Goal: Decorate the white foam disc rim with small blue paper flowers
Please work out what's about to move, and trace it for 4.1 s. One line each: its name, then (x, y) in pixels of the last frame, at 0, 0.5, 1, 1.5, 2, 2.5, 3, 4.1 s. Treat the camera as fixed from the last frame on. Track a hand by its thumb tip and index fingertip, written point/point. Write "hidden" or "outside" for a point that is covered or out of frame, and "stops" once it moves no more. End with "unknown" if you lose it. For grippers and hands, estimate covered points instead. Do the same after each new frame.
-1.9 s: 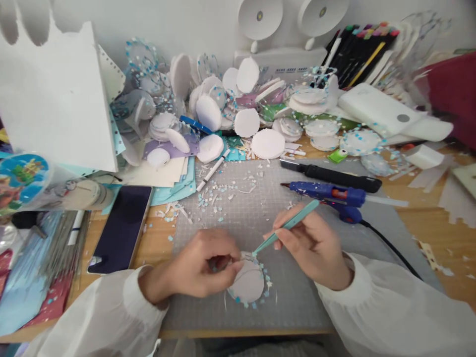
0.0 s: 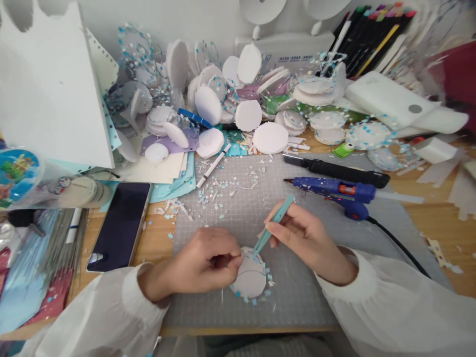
teal tweezers: (274, 224) (272, 226) (283, 214) (302, 214) (287, 231) (293, 237) (291, 242) (304, 298)
white foam disc with blue flower trim: (249, 276) (249, 277) (249, 275) (251, 283) (252, 285) (252, 285) (252, 285) (243, 263)
left hand: (239, 258)/(231, 272) (239, 259)/(232, 272) (240, 259)/(232, 272) (244, 261)/(235, 274) (235, 234)/(239, 226) (254, 253)/(247, 250) (254, 260)/(238, 260) (139, 189)/(140, 207)
right hand: (267, 226)/(268, 227) (266, 225)/(268, 228) (273, 217)/(276, 215) (284, 215)/(295, 216) (283, 238)/(298, 234) (290, 247)/(298, 236) (290, 253)/(295, 241) (317, 292)/(301, 271)

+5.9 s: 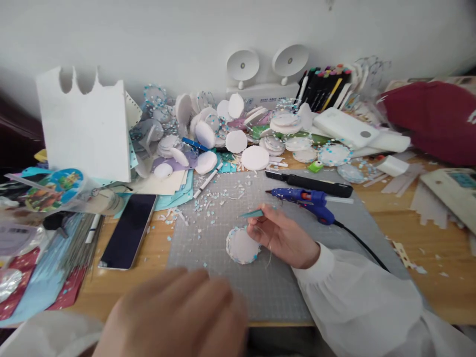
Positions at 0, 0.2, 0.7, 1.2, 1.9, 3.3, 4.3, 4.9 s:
teal tweezers: (257, 214) (258, 214) (253, 218) (257, 211) (235, 213) (256, 213) (253, 216) (262, 211)
white foam disc with blue flower trim: (243, 245) (243, 246) (228, 251) (229, 266) stops
small blue paper flower: hidden hidden hidden hidden (208, 217) (221, 219) (221, 220) (226, 214)
left hand: (212, 322)/(218, 335) (224, 250)/(213, 276) (218, 231)/(204, 251) (225, 249)/(213, 261) (178, 206)/(186, 225) (216, 221)/(222, 224) (217, 225)/(224, 226) (210, 218)/(211, 226)
right hand: (264, 207)/(263, 212) (266, 207)/(262, 211) (263, 207)/(264, 211) (251, 209)/(258, 213) (227, 214)/(231, 215) (249, 215)/(253, 215) (246, 215)/(254, 219) (256, 209)/(264, 212)

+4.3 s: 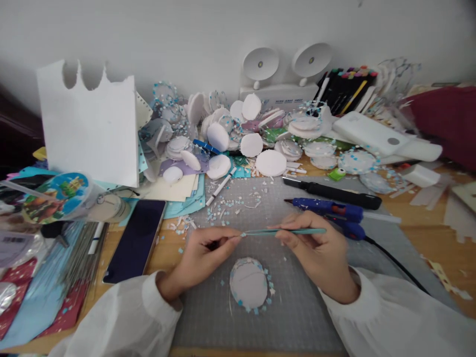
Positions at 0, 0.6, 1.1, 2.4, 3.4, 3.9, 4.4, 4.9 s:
teal tweezers: (286, 232) (297, 228) (270, 252) (209, 272) (221, 273) stops
blue hot glue gun: (333, 210) (333, 210) (333, 210) (333, 210) (298, 213) (295, 214) (296, 214) (346, 206)
small blue paper flower: (243, 234) (252, 229) (249, 229) (225, 234) (240, 230) stops
left hand: (238, 239)/(244, 239) (230, 230)/(229, 238) (234, 237)/(239, 242) (228, 240)/(219, 261) (238, 243)/(231, 269) stops
right hand: (277, 231)/(286, 235) (290, 224)/(298, 229) (277, 268)/(277, 276) (379, 251)/(385, 236) (290, 224)/(300, 227) (290, 224)/(298, 223) (291, 223)/(298, 221) (336, 220)/(345, 212)

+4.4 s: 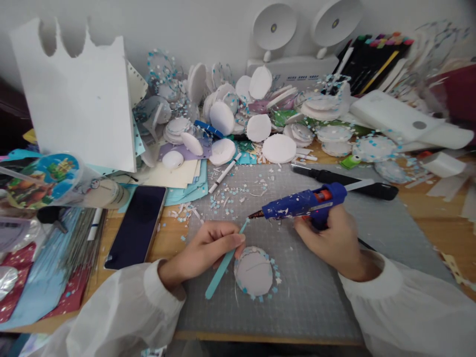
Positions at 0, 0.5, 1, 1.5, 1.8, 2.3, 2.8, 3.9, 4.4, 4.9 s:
teal tweezers: (226, 261) (224, 262) (226, 265) (234, 261) (295, 253) (298, 222) (293, 226) (290, 225) (282, 225) (279, 226)
blue hot glue gun: (305, 203) (362, 196) (355, 200) stops
small blue paper flower: (248, 220) (245, 217) (240, 214) (233, 208) (244, 221) (265, 245) (262, 247) (260, 248) (260, 250) (259, 252)
left hand: (245, 234)/(235, 259) (243, 232)/(236, 257) (240, 228)/(244, 253) (233, 224)/(220, 243) (237, 226)/(234, 254) (248, 260)/(238, 267) (249, 260)/(237, 270) stops
right hand: (299, 212)/(307, 210) (348, 210)/(358, 202) (351, 272)/(331, 251) (231, 256)/(229, 251) (273, 234)/(260, 236) (287, 227)/(288, 226) (279, 236)/(279, 233) (278, 232)/(279, 229) (273, 234)/(272, 231) (270, 233)/(271, 230)

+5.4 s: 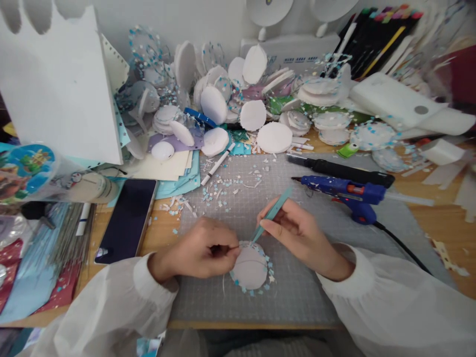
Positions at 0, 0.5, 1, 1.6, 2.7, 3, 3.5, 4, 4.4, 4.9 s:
teal tweezers: (272, 215) (288, 201) (275, 211) (274, 220) (288, 206) (269, 230) (277, 241) (330, 278) (287, 237) (285, 227)
white foam disc with blue flower trim: (250, 267) (251, 273) (252, 278) (252, 278) (252, 278) (252, 278) (251, 251) (279, 298) (255, 250) (250, 244)
left hand: (239, 252)/(229, 265) (244, 258)/(232, 266) (240, 233)/(241, 220) (237, 226)/(228, 229) (204, 195)/(199, 218) (206, 197)/(200, 220) (206, 195)/(199, 216) (202, 194)/(194, 188) (236, 244)/(231, 261) (232, 232)/(225, 258)
right hand: (263, 220)/(265, 219) (284, 206)/(280, 198) (272, 221)/(269, 210) (264, 234)/(264, 222) (279, 208)/(279, 206) (266, 233)/(264, 231) (276, 243)/(273, 240) (339, 272)/(315, 265) (295, 236)/(284, 234) (286, 224)/(284, 226)

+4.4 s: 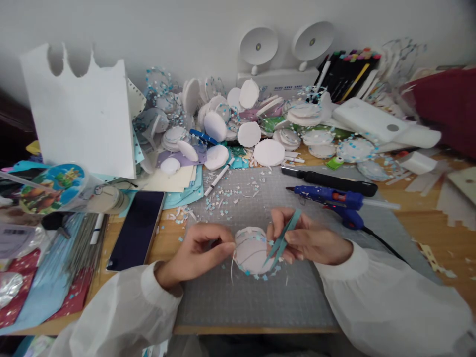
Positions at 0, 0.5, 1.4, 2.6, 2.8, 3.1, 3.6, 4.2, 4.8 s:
teal tweezers: (281, 239) (279, 230) (279, 216) (250, 213) (245, 213) (246, 216) (276, 210) (277, 223) (278, 226)
white foam disc with blue flower trim: (254, 251) (250, 247) (260, 268) stops
tiny pale paper flower: hidden hidden hidden hidden hidden (227, 218) (239, 213) (239, 230) (237, 228)
left hand: (237, 245)/(233, 262) (233, 236)/(228, 261) (250, 257)/(237, 274) (198, 209)/(211, 236) (199, 209)/(212, 236) (201, 209)/(212, 236) (210, 213)/(219, 232) (239, 237)/(243, 232) (238, 231)/(238, 238)
right hand: (287, 236)/(279, 237) (279, 227)/(278, 230) (264, 219)/(271, 218) (237, 215)/(243, 219) (236, 216)/(241, 218) (234, 217)/(239, 221) (263, 212)/(272, 213) (269, 225)/(277, 227) (269, 228)/(279, 229)

